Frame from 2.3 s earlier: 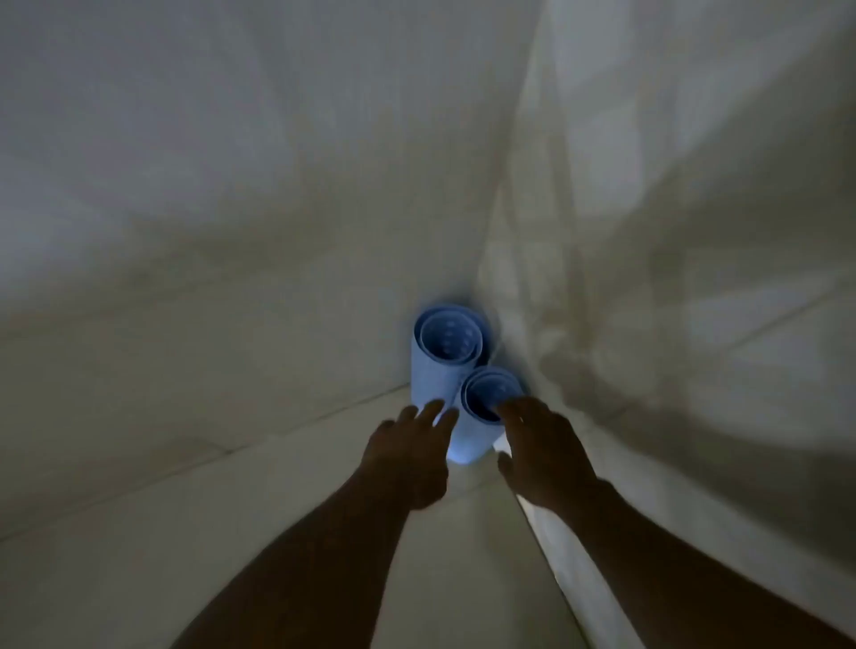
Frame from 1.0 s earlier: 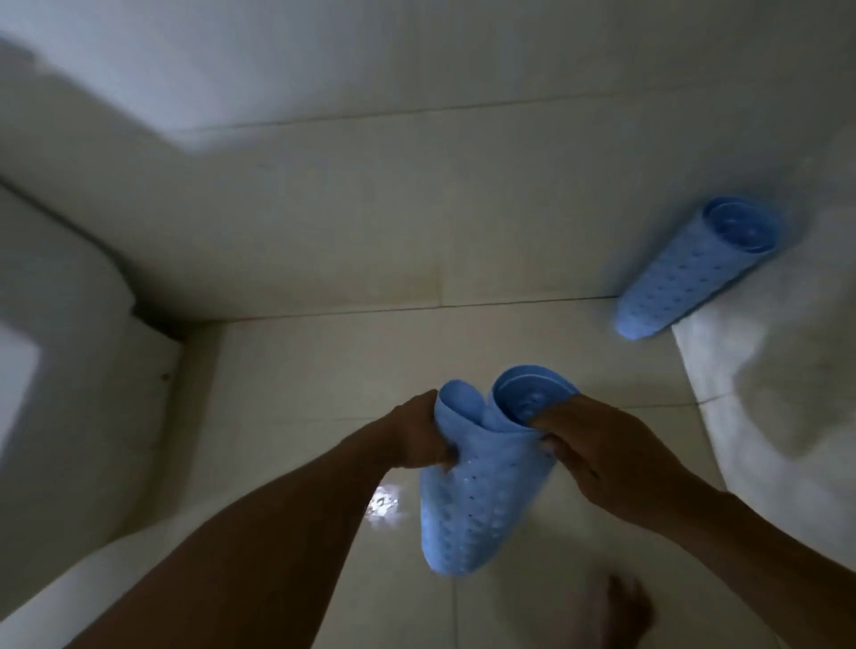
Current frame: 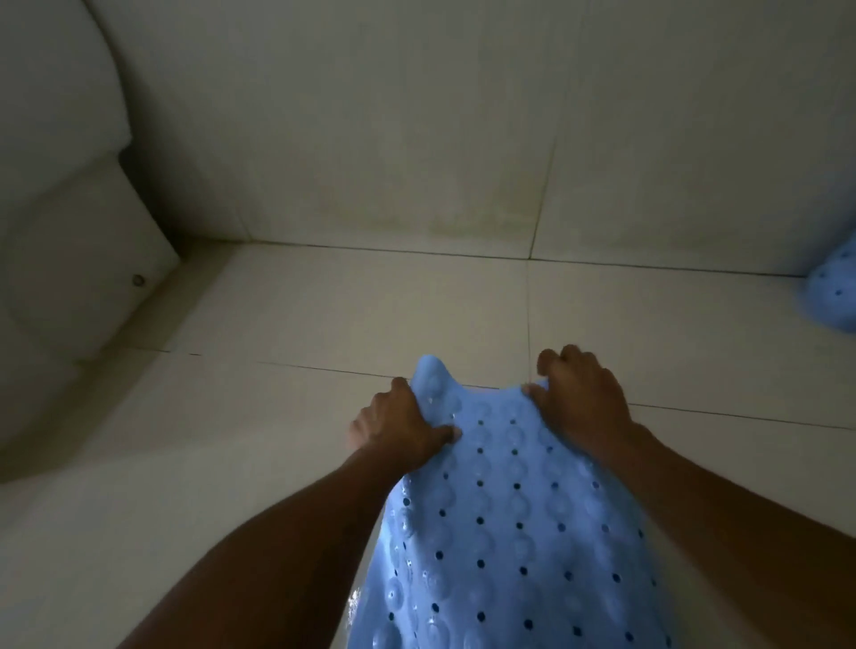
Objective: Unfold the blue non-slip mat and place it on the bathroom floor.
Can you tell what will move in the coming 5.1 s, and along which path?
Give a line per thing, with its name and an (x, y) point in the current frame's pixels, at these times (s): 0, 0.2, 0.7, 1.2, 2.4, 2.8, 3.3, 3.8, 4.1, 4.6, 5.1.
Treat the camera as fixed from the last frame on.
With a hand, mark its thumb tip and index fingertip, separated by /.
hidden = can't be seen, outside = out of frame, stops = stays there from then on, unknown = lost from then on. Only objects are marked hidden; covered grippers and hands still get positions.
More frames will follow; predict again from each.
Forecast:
blue non-slip bath mat: (506, 522) (476, 507) (490, 555) (487, 566) (539, 570) (556, 561) stops
left hand: (461, 428)/(407, 397) (427, 402)/(352, 391) (440, 563)/(429, 471) (420, 544)/(426, 463) (536, 579)/(510, 466) (552, 583)/(524, 472) (554, 574)/(521, 472) (550, 569)/(515, 482) (590, 510)/(552, 438) (589, 487)/(552, 424) (592, 484)/(542, 416)
right hand: (529, 386)/(546, 373) (562, 392)/(604, 385) (550, 465)/(565, 490) (572, 453)/(573, 483) (704, 506)/(695, 506) (747, 488)/(838, 483) (740, 568)/(792, 532) (759, 592)/(800, 547) (731, 482)/(756, 448) (703, 482)/(741, 448) (700, 480)/(737, 449)

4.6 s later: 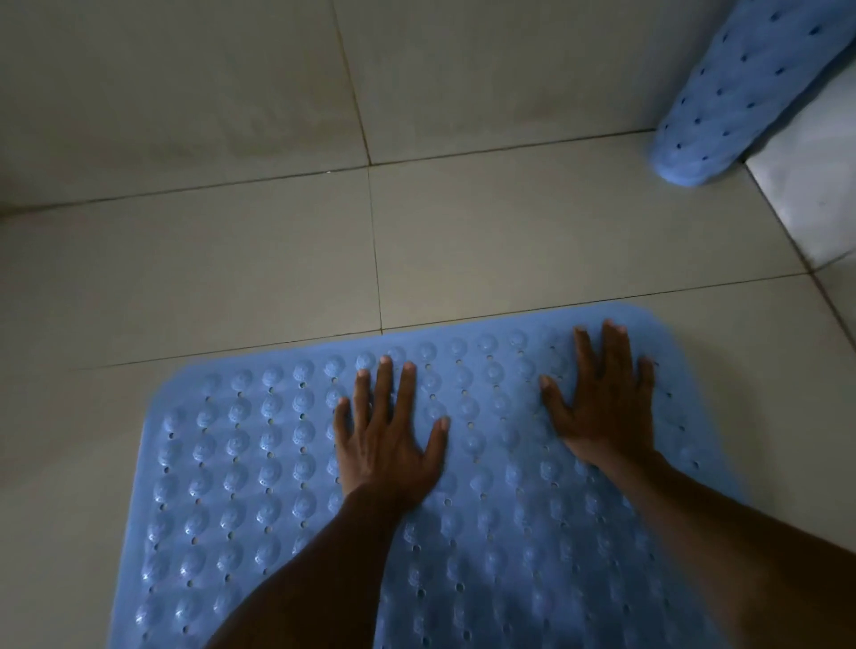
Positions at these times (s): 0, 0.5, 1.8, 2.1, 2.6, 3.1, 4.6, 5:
left hand: (441, 416)/(402, 360) (446, 411)/(392, 353) (260, 422)/(234, 376) (264, 422)/(239, 376) (266, 423)/(239, 377) (343, 510)/(322, 447) (603, 563)/(592, 498) outside/(373, 572)
right hand: (551, 377)/(587, 333) (549, 376)/(585, 334) (295, 413)/(308, 369) (302, 410)/(315, 363) (299, 411)/(315, 367) (427, 500)/(440, 447) (638, 535)/(646, 495) (514, 621)/(523, 554)

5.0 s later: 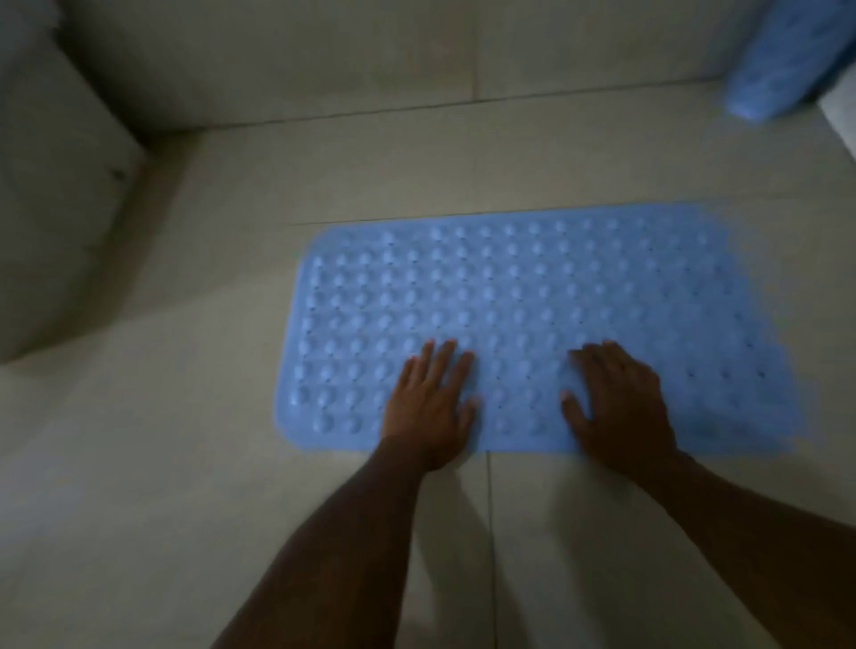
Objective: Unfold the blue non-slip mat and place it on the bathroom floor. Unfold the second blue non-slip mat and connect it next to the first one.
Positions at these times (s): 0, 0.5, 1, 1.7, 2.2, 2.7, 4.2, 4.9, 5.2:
blue non-slip bath mat: (786, 56) (786, 56) (786, 56) (786, 56) (786, 56) (786, 56) outside (568, 168) (374, 242)
left hand: (475, 396)/(464, 355) (360, 368)/(352, 335) (356, 369)/(359, 340) (360, 358)/(362, 331) (708, 105)/(726, 11) outside outside (595, 62)/(564, 11) (289, 185)/(256, 126)
right hand: (570, 390)/(581, 358) (410, 372)/(416, 338) (413, 366)/(424, 340) (426, 364)/(431, 333) outside outside outside outside (310, 46)/(303, 44)

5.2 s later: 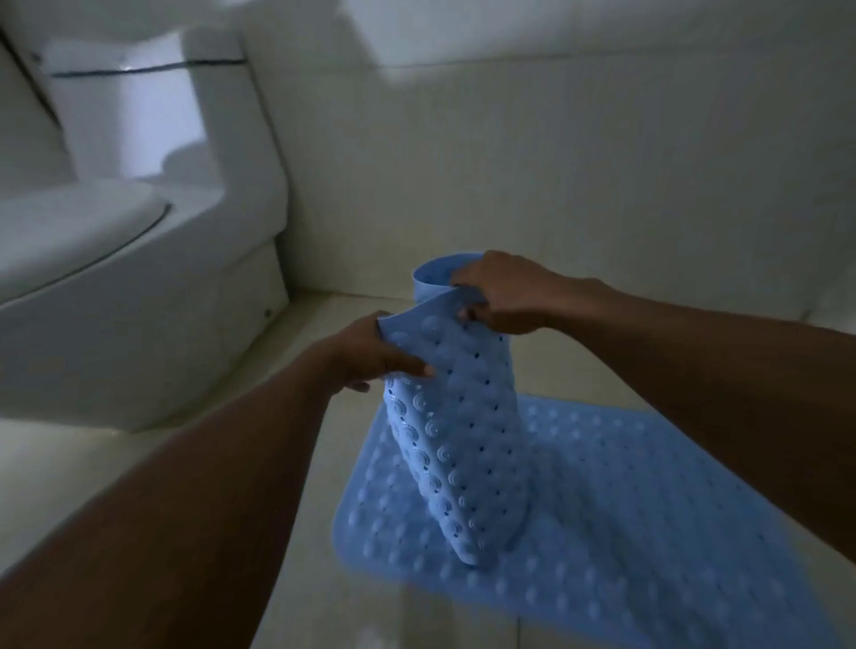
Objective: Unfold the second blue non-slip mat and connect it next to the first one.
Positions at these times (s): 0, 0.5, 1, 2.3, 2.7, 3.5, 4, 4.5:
blue non-slip bath mat: (457, 408) (415, 407) (482, 423) outside outside outside outside outside
left hand: (435, 373)/(418, 334) (382, 383)/(373, 352) (484, 376)/(468, 353) outside/(388, 603) (393, 643)/(344, 569) outside/(398, 624) outside/(401, 621) outside/(404, 622)
right hand: (463, 308)/(458, 304) (436, 317)/(438, 303) (567, 363)/(569, 359) (497, 631)/(523, 619) (512, 596)/(549, 585) outside outside outside

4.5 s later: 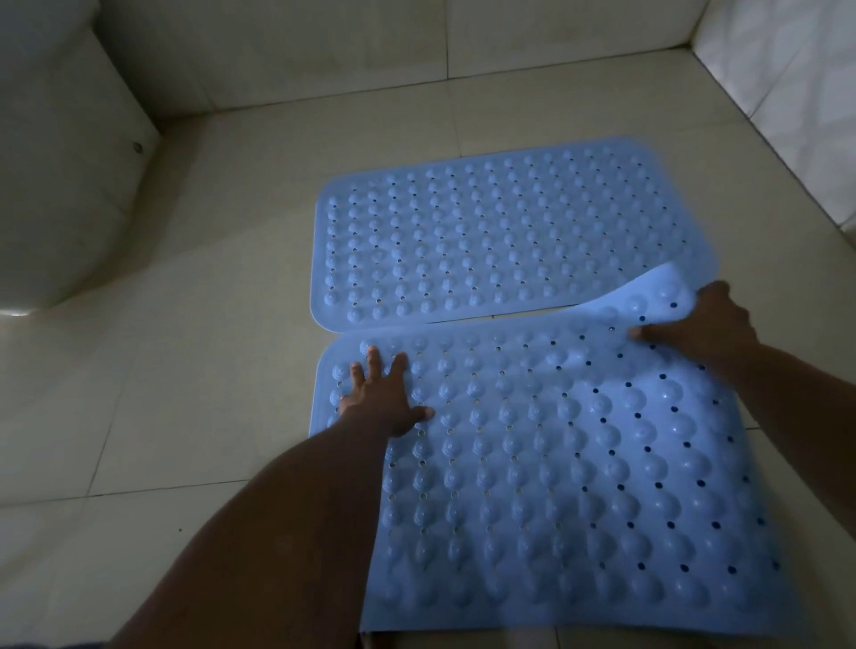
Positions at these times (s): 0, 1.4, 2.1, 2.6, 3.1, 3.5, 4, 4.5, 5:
left hand: (432, 411)/(402, 351) (461, 416)/(416, 354) (459, 415)/(415, 352) (468, 386)/(416, 339) (572, 371)/(540, 325) (570, 373)/(548, 326) (601, 361)/(580, 319) (587, 361)/(568, 324) (586, 364)/(566, 329)
right hand: (616, 334)/(693, 308) (687, 379)/(784, 357) (632, 374)/(669, 342) (593, 369)/(638, 338) (640, 336)/(668, 316) (642, 333)/(687, 315) (660, 331)/(687, 313) (657, 334)/(686, 316) (653, 334)/(683, 318)

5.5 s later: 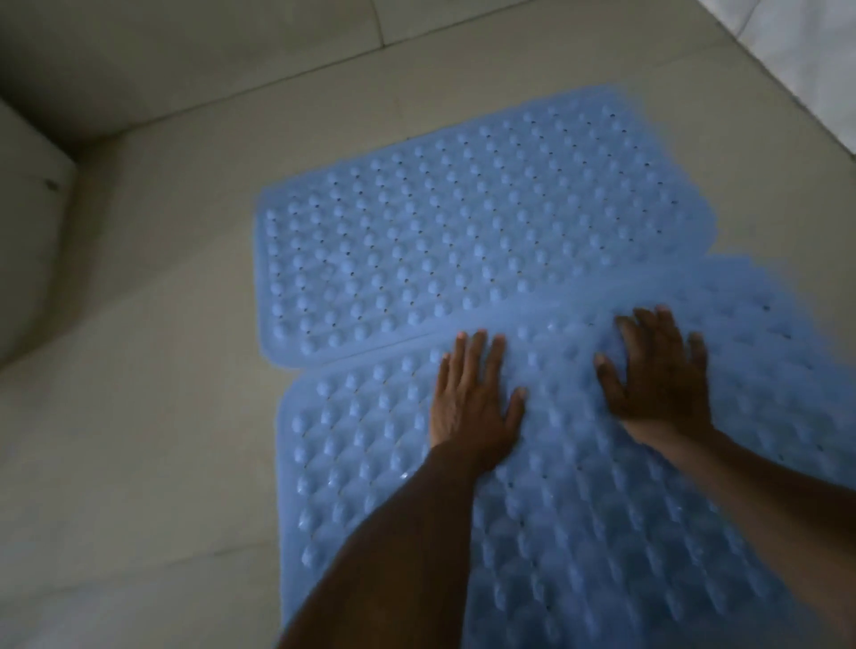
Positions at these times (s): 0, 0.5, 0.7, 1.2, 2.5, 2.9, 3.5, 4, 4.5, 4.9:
left hand: (519, 389)/(496, 340) (361, 430)/(342, 387) (365, 430)/(347, 382) (366, 422)/(353, 381) (391, 549)/(372, 488) (386, 569)/(378, 509) (389, 561)/(382, 524) (387, 569)/(387, 524) (596, 512)/(596, 461) (675, 489)/(696, 448)
right hand: (606, 356)/(626, 322) (387, 401)/(390, 367) (390, 397)/(395, 365) (389, 393)/(395, 366) (425, 549)/(423, 488) (420, 565)/(420, 509) (421, 558)/(421, 522) (421, 562)/(431, 506) (721, 462)/(762, 433) (750, 456)/(805, 437)

